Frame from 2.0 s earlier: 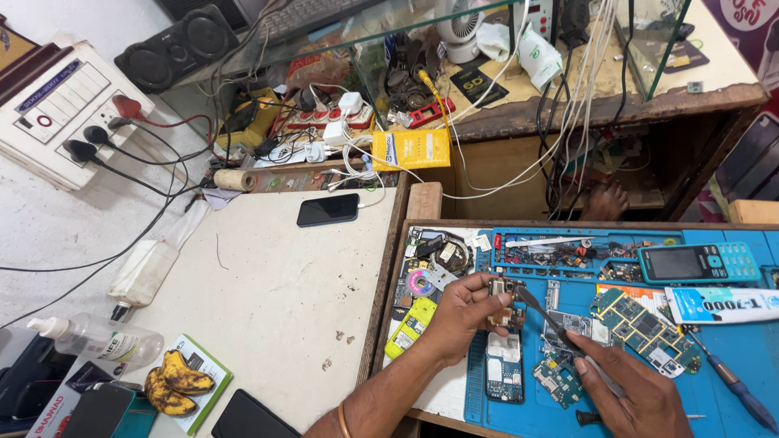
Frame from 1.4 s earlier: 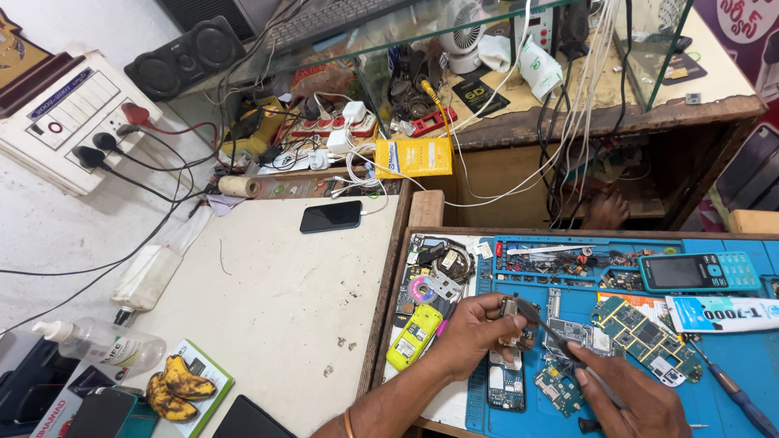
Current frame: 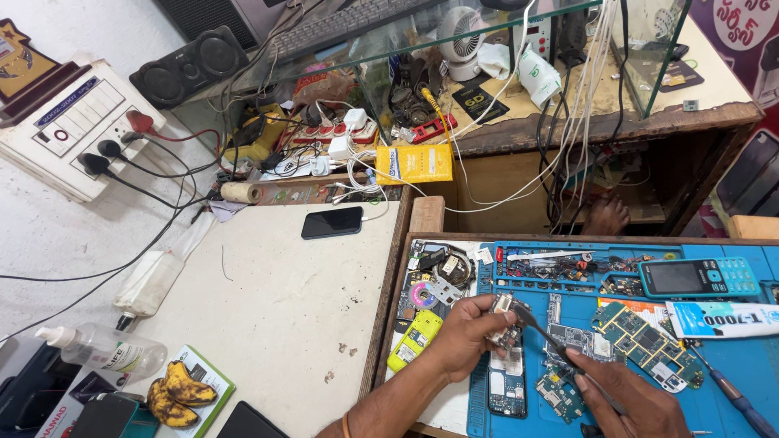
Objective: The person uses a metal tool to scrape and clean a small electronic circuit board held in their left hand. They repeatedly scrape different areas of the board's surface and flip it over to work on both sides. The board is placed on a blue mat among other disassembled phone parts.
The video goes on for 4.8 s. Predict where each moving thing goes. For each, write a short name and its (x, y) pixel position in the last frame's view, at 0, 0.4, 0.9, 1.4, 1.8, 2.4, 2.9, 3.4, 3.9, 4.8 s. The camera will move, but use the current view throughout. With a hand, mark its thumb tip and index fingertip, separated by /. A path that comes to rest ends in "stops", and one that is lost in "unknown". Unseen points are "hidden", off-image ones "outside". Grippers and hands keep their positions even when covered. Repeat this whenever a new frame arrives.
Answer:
small circuit board with copper shield: (506, 324) (508, 331) (518, 331) (502, 307) (500, 304) (490, 295) (489, 293) (483, 288) (502, 301) (518, 313)
grey and white toothbrush: (565, 355) (566, 352) (577, 345) (564, 355) (562, 357) (561, 358) (564, 356) (571, 351) (570, 351) (585, 342)
left hand: (515, 321)/(521, 319) (516, 323)/(521, 323) (520, 327)/(525, 322) (495, 294)/(508, 291) (492, 291)/(505, 286) (477, 282)/(492, 278) (475, 279)/(489, 275) (470, 276)/(483, 275) (490, 291)/(501, 284) (509, 337)/(528, 300)
right hand: (579, 382)/(574, 353) (582, 379)/(578, 350) (589, 378)/(587, 348) (576, 381)/(568, 348) (573, 383)/(566, 349) (574, 383)/(567, 349) (577, 382)/(568, 349) (579, 380)/(577, 345) (579, 375)/(576, 345) (589, 368)/(590, 341)

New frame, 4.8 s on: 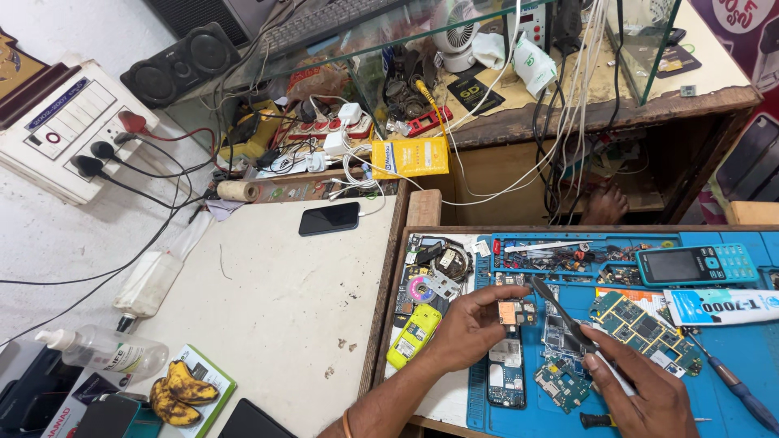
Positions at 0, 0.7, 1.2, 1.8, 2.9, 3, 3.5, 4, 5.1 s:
small circuit board with copper shield: (515, 307) (509, 310) (514, 326) (511, 332) (501, 314) (513, 329) (523, 334) (508, 312) (501, 300)
grey and white toothbrush: (582, 333) (577, 339) (572, 342) (567, 345) (564, 344) (564, 343) (565, 346) (558, 348) (557, 351)
left hand: (506, 331)/(524, 293) (506, 302)/(514, 279) (513, 312)/(524, 304) (513, 310)/(525, 308) (505, 302)/(517, 294) (515, 313)/(530, 303) (521, 322)/(539, 304) (489, 291)/(522, 286) (477, 287)/(512, 279)
right hand: (586, 359)/(587, 333) (584, 368)/(582, 334) (579, 367)/(578, 337) (578, 370)/(573, 338) (579, 370)/(573, 337) (579, 369)/(575, 339) (577, 371)/(571, 337) (571, 375)/(565, 340) (569, 377)/(564, 342)

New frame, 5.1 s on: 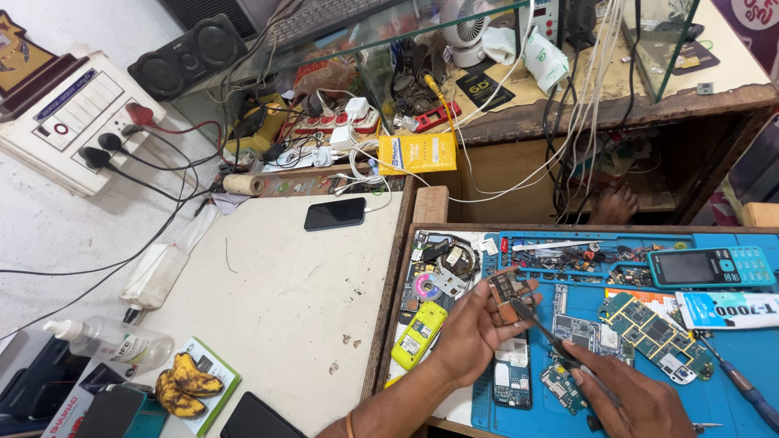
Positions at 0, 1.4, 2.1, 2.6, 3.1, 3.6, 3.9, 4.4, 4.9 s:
small circuit board with copper shield: (510, 297) (508, 293) (532, 317) (523, 316) (550, 336) (570, 341) (569, 342) (546, 317) (537, 303)
grey and white toothbrush: (565, 350) (565, 354) (571, 350) (593, 332) (583, 332) (603, 330) (603, 331) stops
left hand: (486, 284)/(521, 276) (450, 286)/(510, 270) (467, 301)/(540, 285) (516, 306)/(529, 303) (529, 321)/(530, 311) (544, 337)/(539, 334) (544, 337)/(533, 339) (521, 311)/(521, 311) (517, 302)/(517, 304)
right hand: (576, 377)/(573, 341) (574, 377)/(569, 341) (580, 379)/(577, 340) (600, 370)/(589, 337) (578, 377)/(579, 353) (599, 366)/(597, 357) (588, 374)/(596, 358) (592, 378)/(589, 359) (597, 378)/(594, 359)

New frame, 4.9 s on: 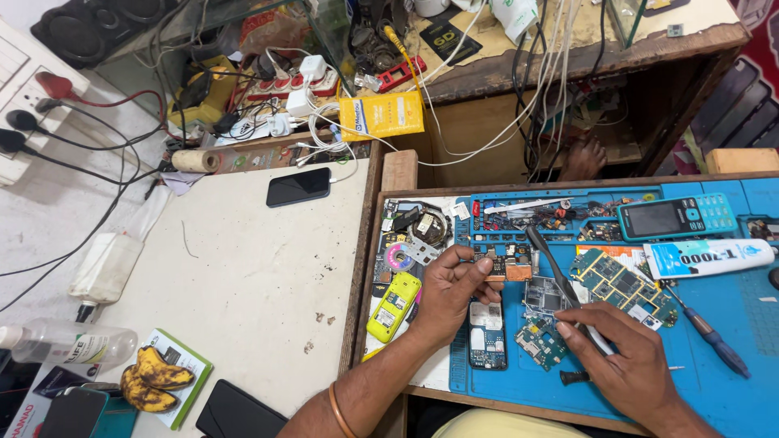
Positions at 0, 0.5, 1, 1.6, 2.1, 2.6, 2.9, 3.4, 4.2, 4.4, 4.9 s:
small circuit board with copper shield: (505, 263) (542, 304) (547, 308) (538, 315) (548, 326) (549, 329) (547, 332) (545, 320) (531, 293) (526, 281) (538, 299)
grey and white toothbrush: (568, 290) (574, 282) (571, 277) (577, 281) (557, 280) (566, 276) (564, 279) (569, 277) (574, 276) (577, 277) (585, 274)
left hand: (485, 264)/(486, 266) (518, 309)/(519, 301) (522, 317)/(523, 305) (504, 318)/(523, 307) (518, 331)/(535, 324) (516, 319)/(539, 304) (525, 319)/(536, 316) (531, 321)/(520, 325) (509, 290)/(511, 298) (504, 283)/(508, 292) (517, 298)/(516, 305)
right hand: (566, 331)/(562, 312) (569, 329)/(570, 307) (576, 328)/(573, 311) (580, 332)/(571, 304) (581, 327)/(569, 320) (581, 324)/(576, 315) (578, 328)/(576, 318) (577, 325)/(567, 310) (576, 326)/(566, 307) (577, 329)/(568, 308) (582, 323)/(573, 305)

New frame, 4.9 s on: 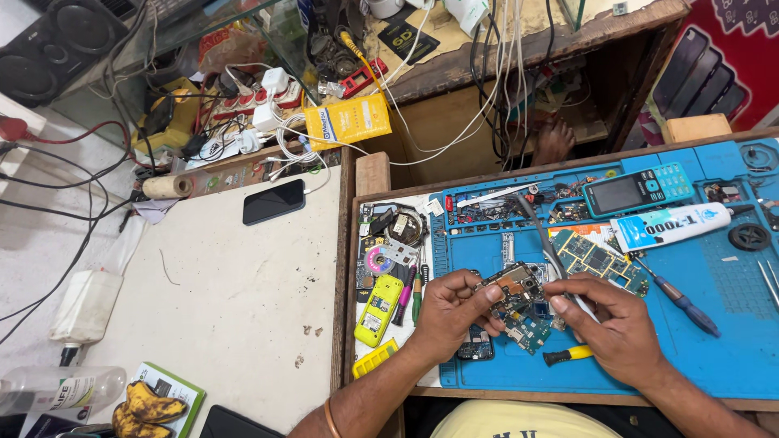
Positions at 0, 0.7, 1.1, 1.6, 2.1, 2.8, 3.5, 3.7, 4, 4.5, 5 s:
small circuit board with copper shield: (512, 290) (525, 305) (527, 312) (529, 311) (531, 316) (530, 321) (527, 315) (529, 313) (525, 309) (522, 307) (523, 313)
left hand: (492, 291)/(492, 298) (513, 311)/(509, 317) (515, 314)/(510, 322) (518, 317)/(518, 325) (523, 316)/(522, 321) (529, 323)/(522, 330) (529, 319)/(533, 313) (528, 320)/(537, 303) (523, 311)/(531, 295) (517, 304)/(527, 300) (523, 311)/(531, 307)
right hand: (558, 308)/(548, 290) (561, 308)/(551, 293) (558, 317)/(549, 304) (556, 324)/(549, 304) (559, 317)/(552, 302) (552, 330)/(547, 316) (553, 324)/(543, 303) (557, 317)/(544, 292) (558, 311)/(544, 289) (558, 313)/(544, 292) (556, 321)/(543, 297)

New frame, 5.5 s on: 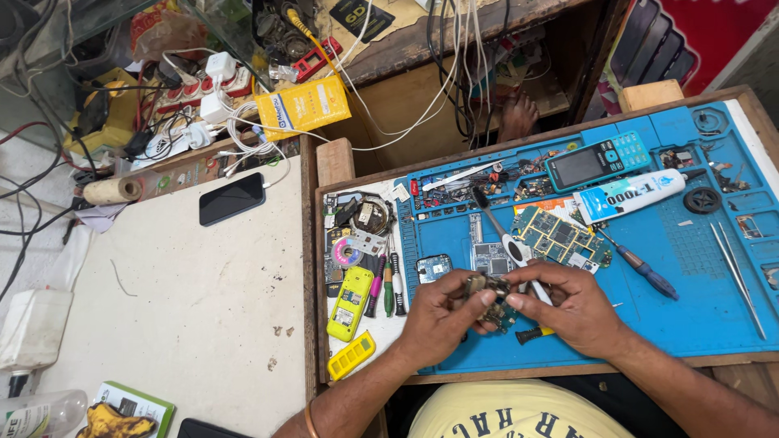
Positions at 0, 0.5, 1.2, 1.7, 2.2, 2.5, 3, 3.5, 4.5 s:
small circuit board with copper shield: (488, 298) (421, 239) (403, 219) (422, 234) (418, 237) (429, 249) (432, 250) (432, 241) (433, 239)
grey and white toothbrush: (511, 246) (513, 256) (536, 234) (531, 235) (528, 238) stops
opened black phone body with exposed board: (433, 270) (433, 270) (433, 270) (433, 270) (433, 270) (442, 318) stops
left hand: (485, 295)/(491, 287) (436, 253)/(431, 231) (416, 241)/(380, 194) (422, 250)/(402, 203) (426, 254)/(401, 215) (424, 252)/(411, 231) (434, 277)/(416, 264) (433, 265)/(425, 259) (430, 264)/(422, 265)
right hand: (515, 304)/(503, 281) (506, 311)/(497, 289) (528, 286)/(519, 268) (525, 289)/(516, 271) (522, 290)/(512, 275) stops

